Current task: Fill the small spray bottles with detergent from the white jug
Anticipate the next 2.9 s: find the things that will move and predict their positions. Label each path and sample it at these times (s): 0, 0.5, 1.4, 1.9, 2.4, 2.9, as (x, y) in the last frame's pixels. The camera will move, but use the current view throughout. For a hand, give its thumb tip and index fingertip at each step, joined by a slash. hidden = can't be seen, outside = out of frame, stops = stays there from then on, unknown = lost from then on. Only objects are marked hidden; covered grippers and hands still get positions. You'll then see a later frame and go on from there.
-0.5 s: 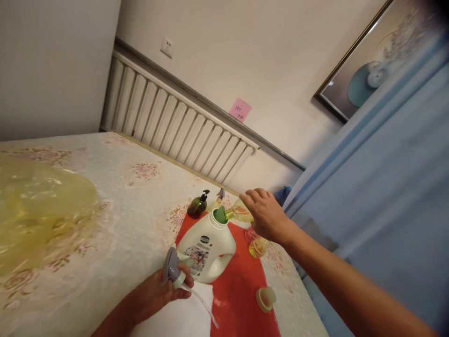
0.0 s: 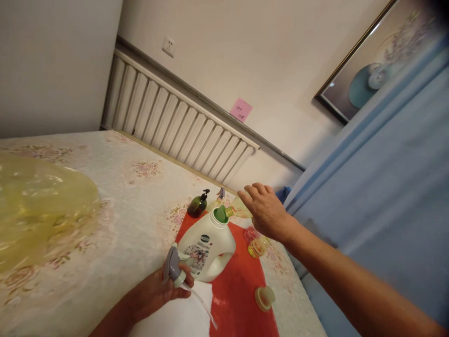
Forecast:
clear yellow spray bottle: (241, 207) (240, 208) (252, 299) (259, 312) (249, 323) (244, 330)
grey spray head with tube: (176, 271) (176, 272) (202, 262) (225, 270) (246, 293) (242, 294)
left hand: (172, 281)/(186, 269) (173, 281)/(186, 271) (211, 272)/(210, 255) (239, 282)/(230, 264) (260, 312)/(254, 292) (252, 312)/(250, 298)
right hand: (256, 212)/(239, 194) (251, 210)/(236, 195) (254, 312)/(256, 278) (262, 327)/(261, 289) outside/(250, 296) outside/(243, 304)

